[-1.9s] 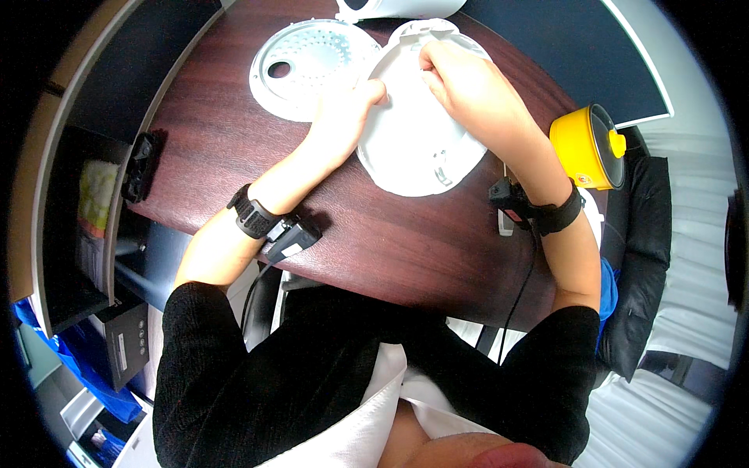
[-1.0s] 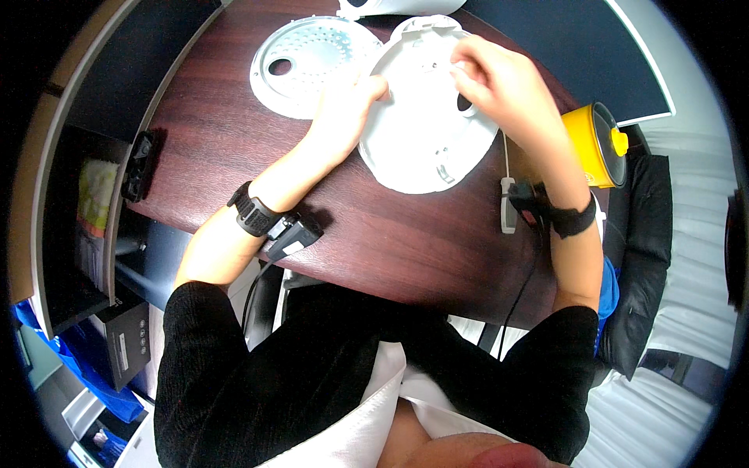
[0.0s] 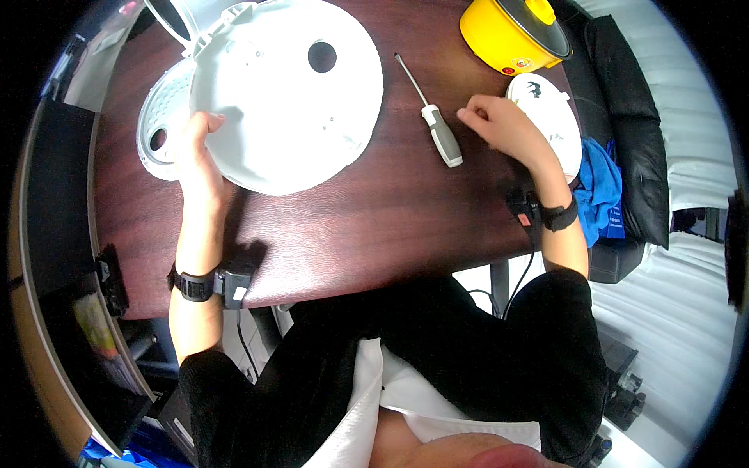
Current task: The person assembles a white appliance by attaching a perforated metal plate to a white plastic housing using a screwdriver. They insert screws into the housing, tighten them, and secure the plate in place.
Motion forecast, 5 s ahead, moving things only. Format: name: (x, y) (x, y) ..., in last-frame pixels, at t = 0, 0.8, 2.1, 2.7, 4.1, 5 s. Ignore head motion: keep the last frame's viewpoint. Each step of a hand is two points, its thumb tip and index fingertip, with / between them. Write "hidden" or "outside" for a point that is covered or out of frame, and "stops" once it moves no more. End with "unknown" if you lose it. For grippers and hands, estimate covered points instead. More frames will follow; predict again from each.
gray and white screwdriver: (432, 115) (435, 103) (400, 49) (397, 9) (367, 105) (368, 104)
left hand: (210, 118)/(222, 107) (233, 115)/(234, 76) (229, 113)/(227, 56) (232, 113)/(235, 62) (239, 128)/(225, 54) (236, 128)/(221, 61)
right hand: (462, 113)/(473, 117) (445, 112)/(435, 110) (393, 27)/(423, 73) (393, 18)/(418, 6) (376, 85)/(380, 139) (371, 93)/(389, 142)

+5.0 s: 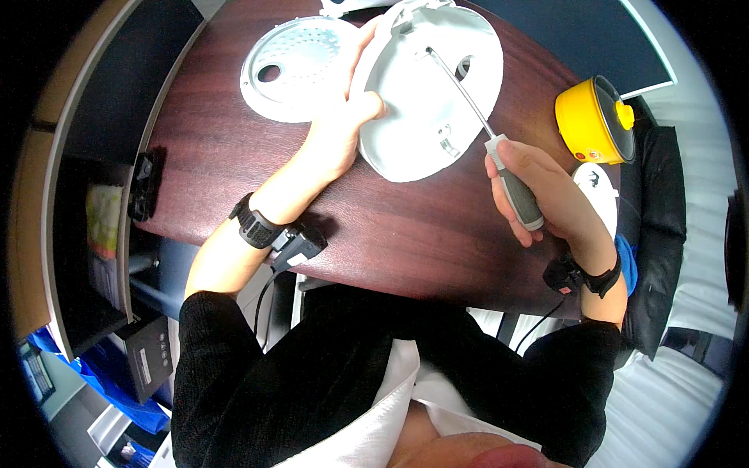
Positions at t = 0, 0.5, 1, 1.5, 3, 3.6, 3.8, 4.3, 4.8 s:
white round plastic housing: (428, 91) (425, 89) (422, 81) (412, 64) (438, 111) (436, 89) (441, 87) (445, 93) (440, 89)
gray and white screwdriver: (495, 143) (520, 112) (491, 134) (487, 120) (553, 104) (510, 142) (514, 133) (497, 148) (499, 147)
left hand: (384, 104)/(386, 38) (375, 101)/(378, 42) (375, 105)/(367, 42) (373, 111)/(355, 30) (362, 105)/(380, 75) (379, 57)/(384, 50) (390, 60)/(390, 45) (403, 88)/(399, 40) (391, 88)/(386, 35)
right hand: (508, 138)/(498, 179) (512, 119)/(522, 139) (511, 122)/(489, 171) (506, 113)/(488, 157) (552, 118)/(565, 115) (519, 139)/(496, 145) (524, 143)/(508, 131) (504, 167)/(501, 153) (506, 168)/(505, 148)

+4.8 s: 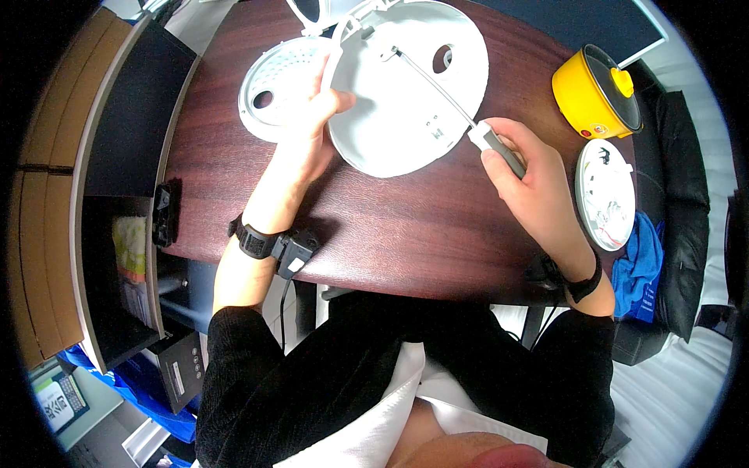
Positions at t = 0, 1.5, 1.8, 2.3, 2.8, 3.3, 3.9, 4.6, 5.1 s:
white round plastic housing: (406, 87) (407, 85) (405, 86) (395, 80) (397, 81) (388, 71) (373, 72) (390, 74) (388, 73)
gray and white screwdriver: (479, 132) (477, 138) (477, 135) (475, 119) (475, 134) (453, 139) (464, 106) (472, 126) (469, 131)
left hand: (353, 96)/(347, 47) (350, 103)/(350, 49) (350, 108)/(347, 50) (354, 111)/(351, 57) (357, 115)/(343, 51) (345, 119)/(327, 49) (332, 119)/(309, 42) (341, 99)/(320, 48) (334, 106)/(330, 63)
right hand: (490, 152)/(487, 133) (488, 160)/(486, 138) (488, 160)/(485, 135) (485, 144)/(486, 113) (483, 148)/(474, 134) (465, 127)/(446, 166) (462, 111)/(468, 136) (477, 117)/(469, 150) (478, 121)/(469, 156)

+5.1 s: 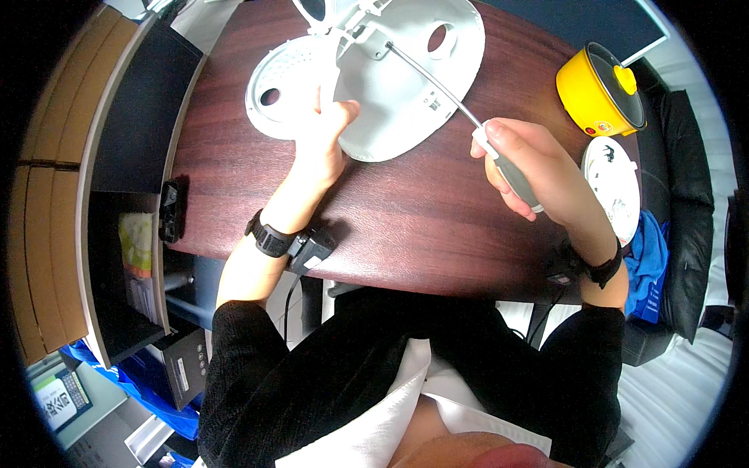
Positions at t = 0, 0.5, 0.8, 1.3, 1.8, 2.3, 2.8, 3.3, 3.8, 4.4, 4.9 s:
white round plastic housing: (405, 74) (407, 73) (408, 75) (400, 73) (390, 70) (407, 85) (416, 93) (410, 97) (413, 97) (412, 99) (418, 89)
gray and white screwdriver: (483, 133) (483, 134) (481, 135) (497, 99) (465, 125) (497, 102) (516, 105) (515, 58) (525, 86) (518, 90) (520, 90)
left hand: (352, 104)/(348, 62) (356, 107)/(347, 63) (358, 110)/(352, 68) (351, 108)/(346, 69) (345, 117)/(341, 64) (345, 111)/(351, 61) (351, 101)/(359, 67) (347, 101)/(357, 74) (351, 113)/(362, 76) (349, 99)/(353, 73) (333, 97)/(336, 60)
right hand: (493, 123)/(482, 157) (493, 122)/(480, 157) (489, 124)/(476, 160) (491, 109)/(499, 119) (469, 116)/(459, 148) (496, 115)/(497, 106) (510, 121)/(525, 110) (518, 71)/(533, 60) (523, 99)/(542, 97) (519, 99)/(536, 100) (503, 99)/(502, 102)

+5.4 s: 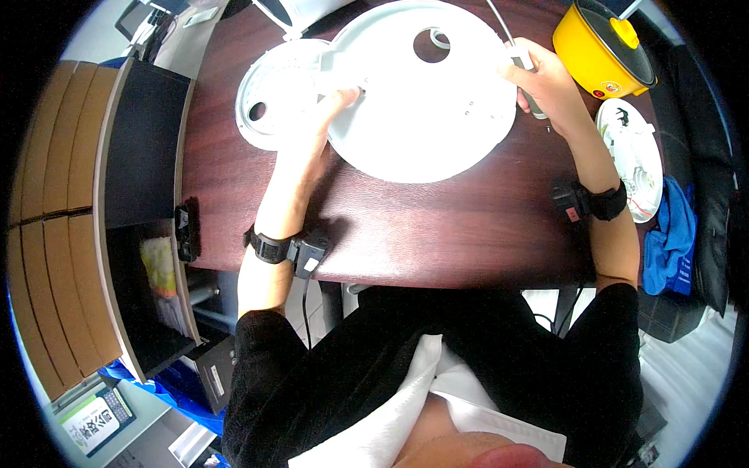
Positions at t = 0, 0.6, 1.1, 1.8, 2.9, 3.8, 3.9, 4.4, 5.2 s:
white round plastic housing: (418, 91) (396, 76) (399, 76) (395, 80) (400, 77) (399, 91) (401, 90) (404, 91) (382, 88)
gray and white screwdriver: (517, 53) (455, 120) (466, 108) (463, 123) (476, 83) (478, 85) (482, 71) (490, 63) (460, 125)
left hand: (355, 95)/(345, 74) (337, 89)/(328, 67) (343, 95)/(340, 77) (346, 110)/(345, 93) (347, 105)/(345, 85) (346, 115)/(353, 107) (347, 112)/(355, 105) (345, 116)/(347, 91) (335, 117)/(325, 79)
right hand: (500, 69)/(500, 67) (470, 136)/(461, 104) (477, 129)/(472, 97) (474, 144)/(465, 111) (490, 93)/(474, 67) (480, 104)/(498, 83) (487, 88)/(497, 62) (490, 86)/(507, 59) (448, 144)/(481, 140)

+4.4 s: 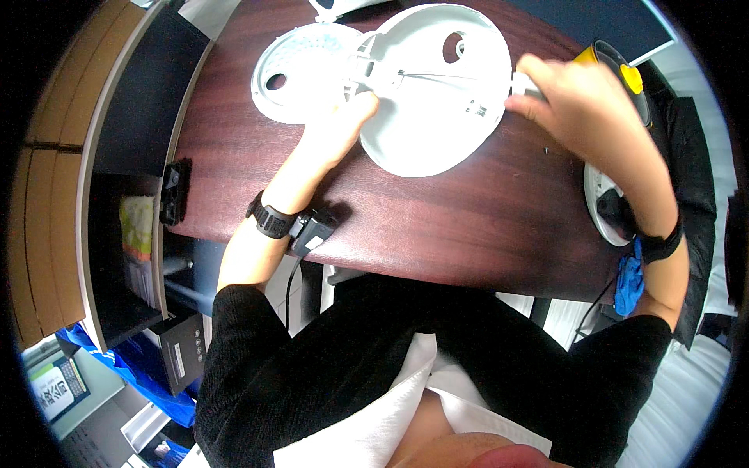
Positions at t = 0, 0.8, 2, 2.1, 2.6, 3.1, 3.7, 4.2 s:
white round plastic housing: (432, 90) (416, 81) (410, 78) (410, 79) (404, 77) (407, 77) (398, 69) (394, 72)
gray and white screwdriver: (517, 82) (479, 130) (471, 130) (482, 112) (471, 117) (455, 128) (468, 90) (458, 108)
left hand: (374, 99)/(377, 79) (367, 98)/(364, 61) (354, 95)/(350, 54) (357, 94)/(353, 55) (356, 83)/(352, 54) (357, 84)/(355, 60) (340, 76)/(337, 45) (346, 78)/(343, 53)
right hand: (514, 101)/(532, 81) (467, 143)/(493, 146) (456, 142)/(478, 156) (473, 120)/(499, 116) (462, 127)/(483, 144) (452, 124)/(444, 154) (464, 101)/(459, 86) (448, 113)/(454, 111)

